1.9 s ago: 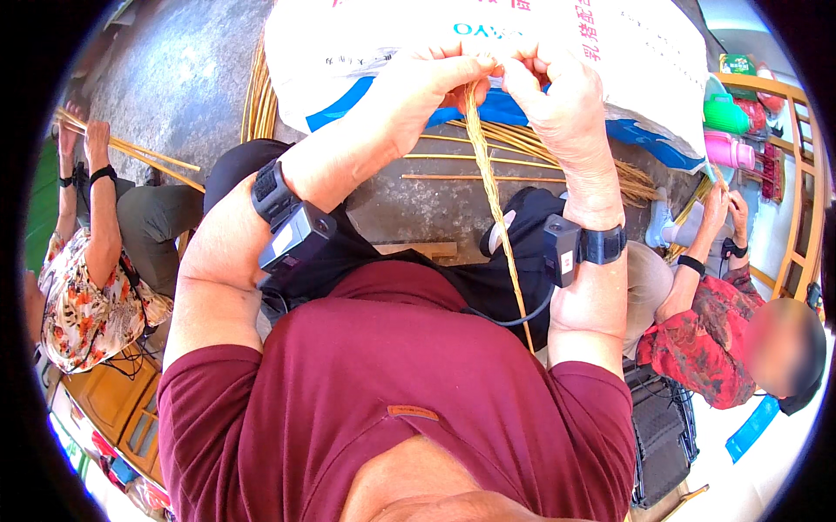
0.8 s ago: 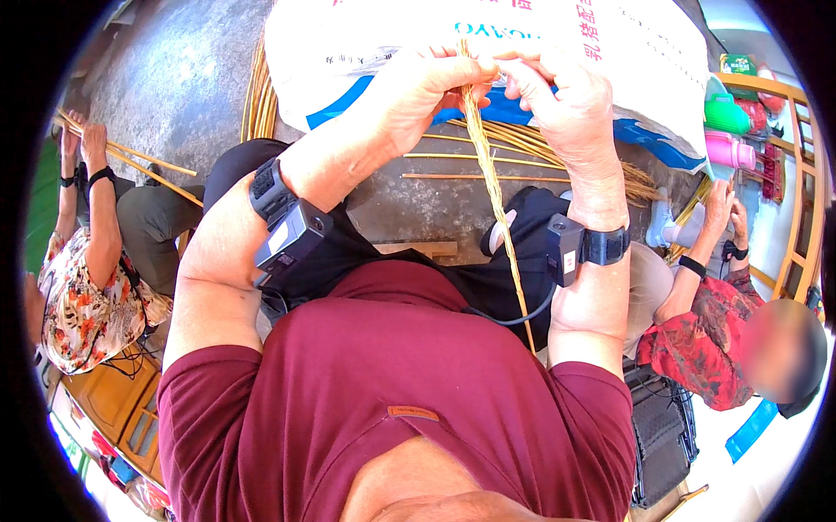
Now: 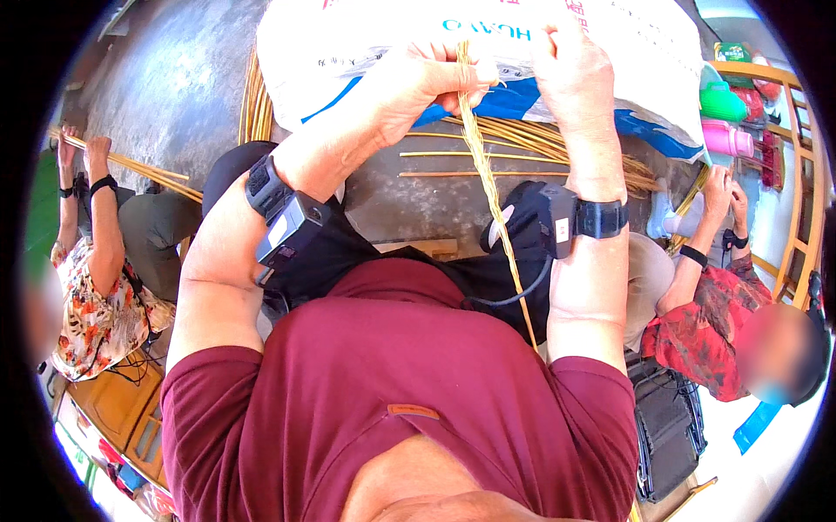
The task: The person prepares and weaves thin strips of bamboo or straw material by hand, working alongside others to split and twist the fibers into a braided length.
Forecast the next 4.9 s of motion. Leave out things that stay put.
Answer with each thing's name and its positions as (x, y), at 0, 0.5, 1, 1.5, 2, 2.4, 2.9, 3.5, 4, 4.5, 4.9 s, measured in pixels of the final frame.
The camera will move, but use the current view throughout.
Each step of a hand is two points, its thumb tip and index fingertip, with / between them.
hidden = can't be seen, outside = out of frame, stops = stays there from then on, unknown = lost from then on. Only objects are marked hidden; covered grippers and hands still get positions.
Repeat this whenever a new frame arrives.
straw stalk with braided tip: (491, 193) (478, 153) (498, 161) (503, 169) (493, 139) (409, 86) (568, 68) (563, 47) (547, 32) stops
left hand: (493, 69)/(493, 80) outside (455, 0)/(464, 17) outside (477, 43)/(482, 56) outside outside outside outside (474, 5)/(482, 14) outside
right hand: (532, 34)/(538, 30) (478, 100)/(473, 118) (483, 118)/(478, 141) (485, 127)/(488, 154) (487, 99)/(478, 124) (490, 187)/(481, 193) (565, 102)/(565, 111) (577, 84)/(587, 78) (506, 133)/(505, 115) (518, 118)/(519, 98) (506, 110)/(507, 93)

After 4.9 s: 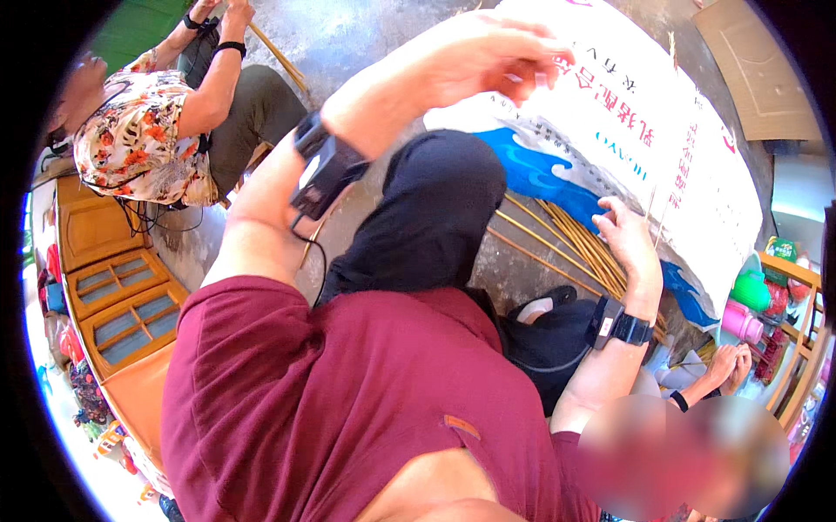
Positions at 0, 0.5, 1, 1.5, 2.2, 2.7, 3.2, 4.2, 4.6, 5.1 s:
straw stalk with frayed tip: hidden hidden hidden hidden (333, 146) (360, 101) (560, 123) (613, 266) (618, 247) (603, 226)
left hand: (554, 53)/(565, 68) (390, 159)/(389, 164) (402, 182)/(398, 183) (384, 150)/(375, 147) (364, 165)/(361, 166) (375, 159)/(373, 159) (523, 95)/(536, 77) (645, 188)/(641, 194) (639, 155)/(640, 166) (619, 151)/(609, 160)
right hand: (599, 219)/(605, 207) (560, 177)/(562, 159) (481, 195)/(481, 173) (492, 197)/(487, 176) (477, 195)/(473, 173) (485, 187)/(485, 178) (621, 188)/(641, 165) (621, 316)/(641, 293) (618, 197)/(622, 203) (605, 176)/(598, 182)

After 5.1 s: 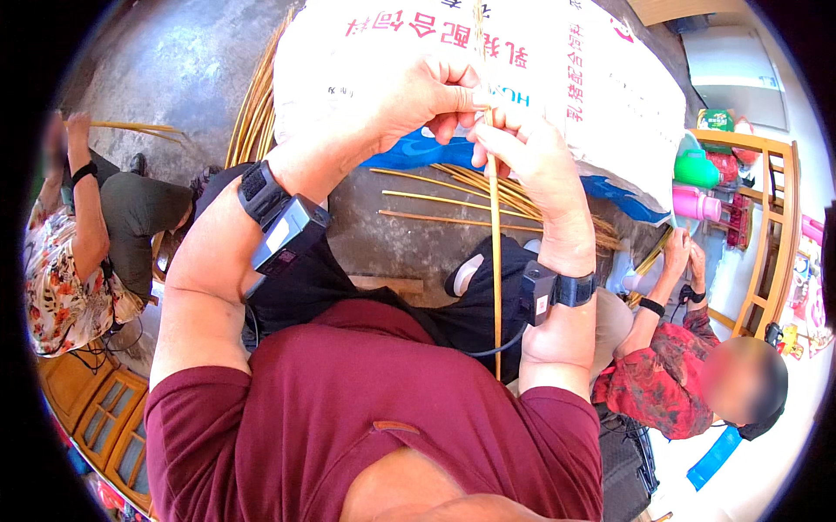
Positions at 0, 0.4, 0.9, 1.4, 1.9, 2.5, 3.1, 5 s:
straw stalk with frayed tip: (494, 189) (500, 199) (499, 199) (504, 204) (505, 206) (503, 210) (508, 210) (522, 214)
left hand: (489, 95)/(480, 110) (495, 119)/(489, 131) (495, 102)/(488, 110) (498, 109)/(498, 115) (491, 107)/(485, 116) (492, 112)/(490, 116) (490, 110)/(488, 118) (495, 95)/(500, 104)
right hand: (478, 132)/(475, 140) (496, 137)/(486, 149) (487, 153)/(488, 168) (497, 143)/(490, 160) (493, 145)/(497, 160) (492, 145)/(488, 160) (493, 127)/(488, 141) (507, 117)/(493, 125)

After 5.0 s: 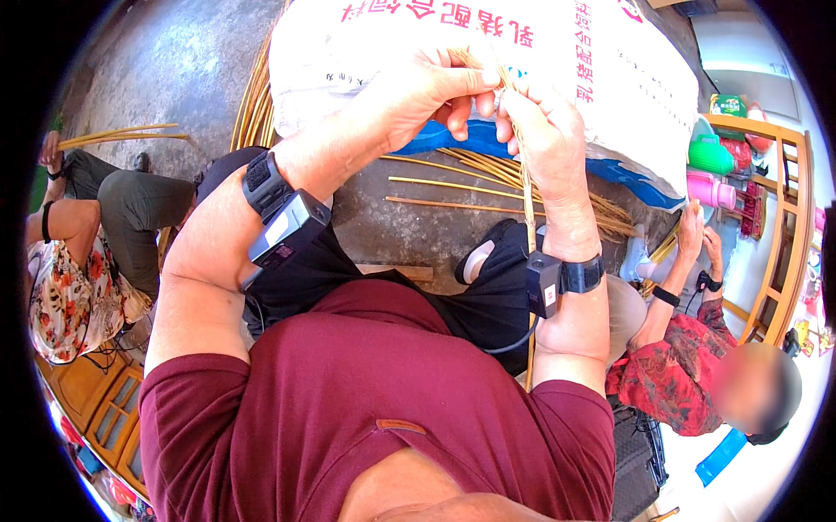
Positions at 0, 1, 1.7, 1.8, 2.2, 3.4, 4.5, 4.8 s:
left hand: (495, 74)/(502, 83) (501, 84)/(508, 88) (507, 56)/(499, 93) (508, 59)/(499, 94) (502, 57)/(489, 90) (489, 61)/(477, 82) (491, 84)/(495, 101) (462, 58)/(458, 83)

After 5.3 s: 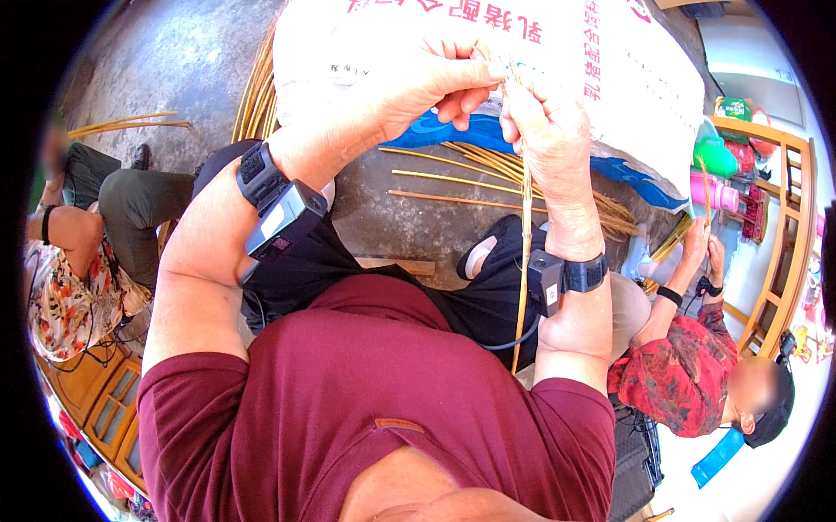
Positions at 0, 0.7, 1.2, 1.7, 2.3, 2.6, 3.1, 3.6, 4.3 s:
left hand: (504, 70)/(503, 89) (490, 48)/(485, 64) (510, 69)/(506, 80) (480, 29)/(470, 49) (519, 63)/(509, 89) (501, 44)/(482, 77) outside/(429, 26) (511, 74)/(504, 99) (510, 71)/(502, 94)
right hand: (511, 90)/(497, 98) (519, 87)/(509, 109) (510, 90)/(494, 99) (507, 88)/(498, 113) (503, 93)/(494, 117) (505, 96)/(497, 123) (514, 96)/(508, 125) (502, 94)/(491, 119) (501, 95)/(484, 116)

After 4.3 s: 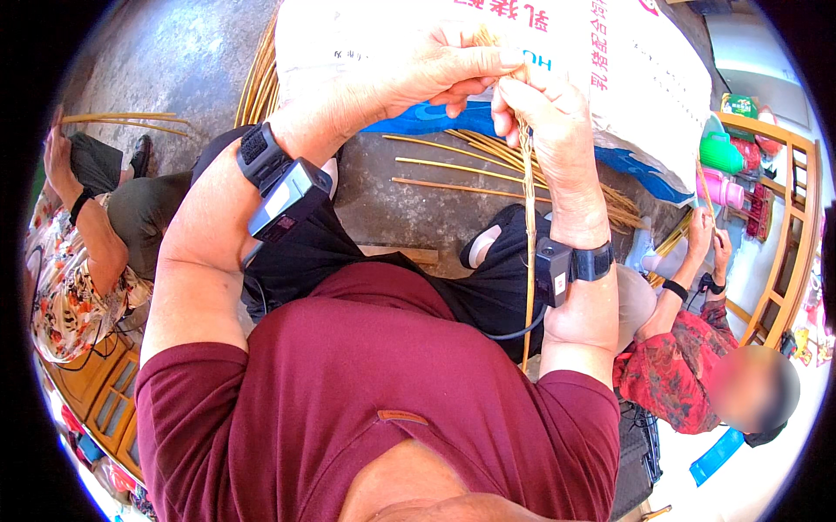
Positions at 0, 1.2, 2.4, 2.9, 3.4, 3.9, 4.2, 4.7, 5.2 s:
straw stalk with frayed tip: (529, 189) (529, 180) (539, 167) (540, 144) (562, 146) (567, 164) (556, 169) (565, 181) (554, 190)
left hand: (519, 57)/(510, 81) (502, 31)/(495, 53) (524, 44)/(513, 80) (518, 27)/(513, 56) (536, 15)/(533, 50) (551, 38)/(533, 72) (542, 45)/(528, 76) (523, 11)/(536, 74) (545, 76)/(536, 93)
right hand: (509, 82)/(491, 103) (524, 66)/(484, 98) (531, 65)/(507, 86) (527, 48)/(509, 67) (542, 52)/(527, 64) (557, 65)/(537, 86) (546, 69)/(527, 88) (561, 83)/(544, 98) (543, 93)/(522, 109)

